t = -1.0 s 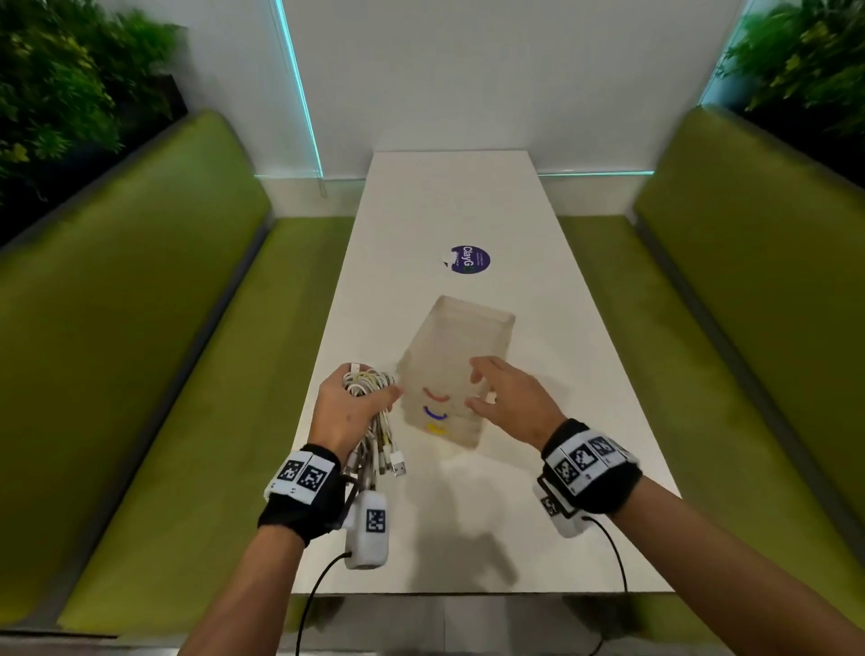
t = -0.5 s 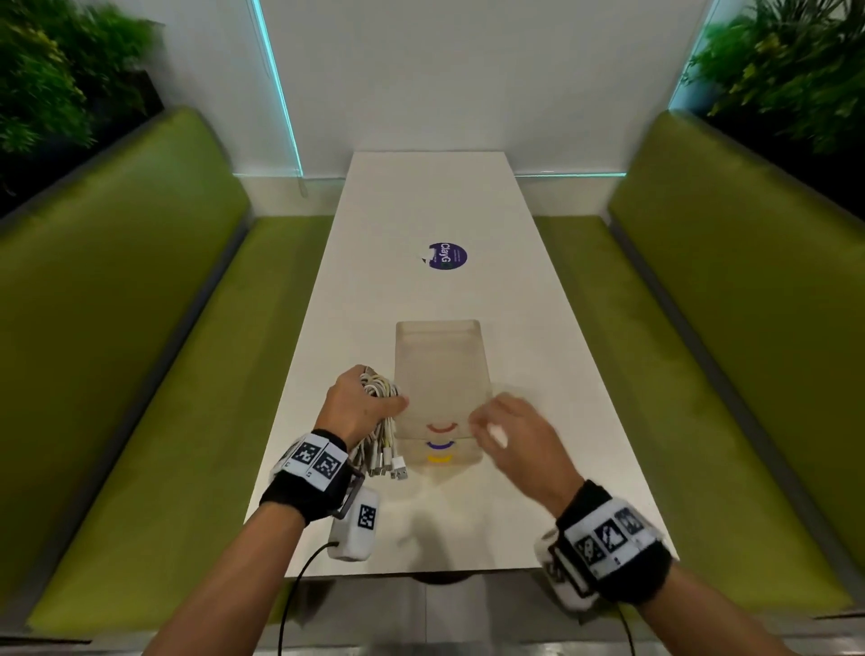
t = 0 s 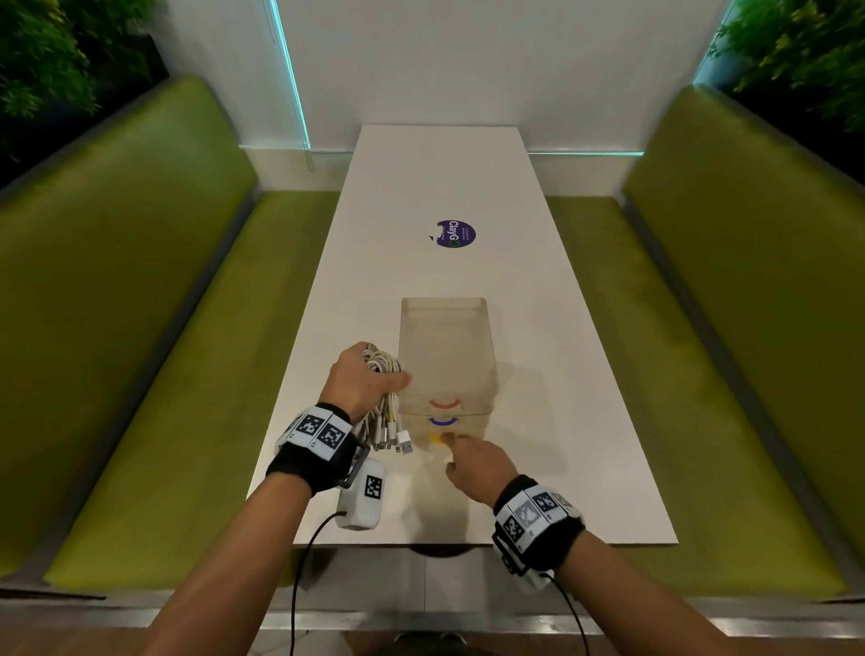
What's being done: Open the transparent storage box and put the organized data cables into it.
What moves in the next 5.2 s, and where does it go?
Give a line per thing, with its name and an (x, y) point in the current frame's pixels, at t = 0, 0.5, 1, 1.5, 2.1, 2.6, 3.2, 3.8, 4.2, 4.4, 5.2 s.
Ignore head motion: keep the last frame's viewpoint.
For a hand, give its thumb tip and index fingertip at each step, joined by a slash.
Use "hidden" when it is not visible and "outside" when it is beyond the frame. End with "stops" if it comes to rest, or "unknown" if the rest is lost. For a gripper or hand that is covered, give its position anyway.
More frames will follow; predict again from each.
bundle of white data cables: (384, 396) (383, 399) (375, 397) (421, 408) (435, 452) (435, 435) (433, 455) (434, 459) (435, 453) (436, 446) (425, 434)
clear drawer with yellow handle: (441, 434) (442, 469) (434, 491) (434, 491) (434, 491) (434, 491) (437, 476) (439, 479) (442, 472) (442, 465) (438, 447)
left hand: (412, 373)/(386, 367) (413, 375)/(388, 369) (406, 370)/(379, 365) (403, 364)/(416, 344) (440, 405)/(432, 359) (400, 395)/(430, 364) (403, 392)/(425, 357) (400, 391)/(426, 358) (398, 387)/(428, 358) (398, 383)/(427, 358) (397, 380)/(424, 356)
right hand: (454, 461)/(443, 438) (459, 496)/(444, 478) (430, 490)/(434, 460) (399, 431)/(393, 388) (461, 469)/(460, 457) (453, 466)/(457, 452) (442, 488)/(456, 438) (452, 516)/(456, 443) (460, 496)/(437, 455) (460, 486)/(437, 444) (462, 449)/(429, 423)

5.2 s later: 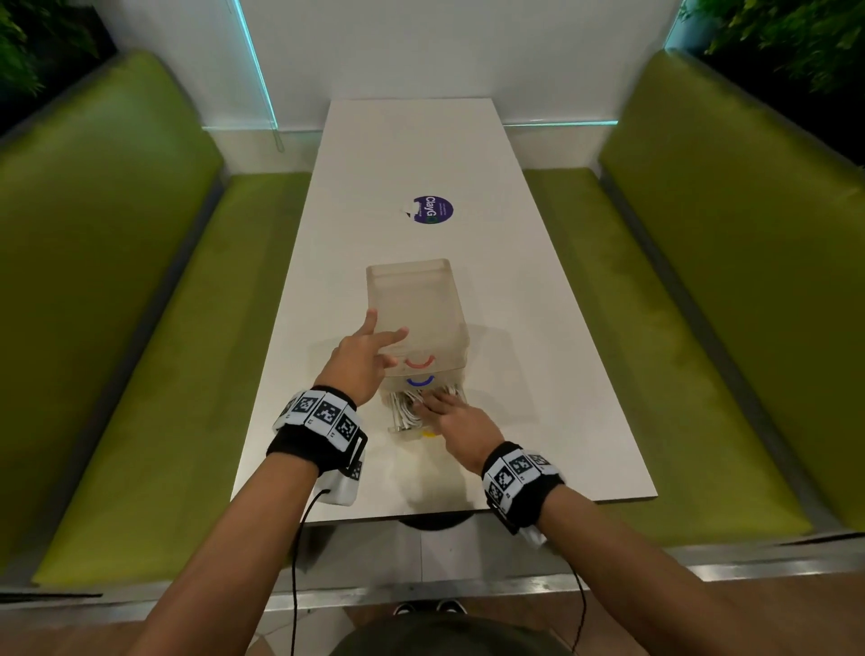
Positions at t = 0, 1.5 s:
clear drawer with yellow handle: (423, 418) (408, 387)
left hand: (379, 356)/(405, 330) (406, 522)/(409, 528)
right hand: (448, 420)/(414, 398) (467, 364)/(441, 341)

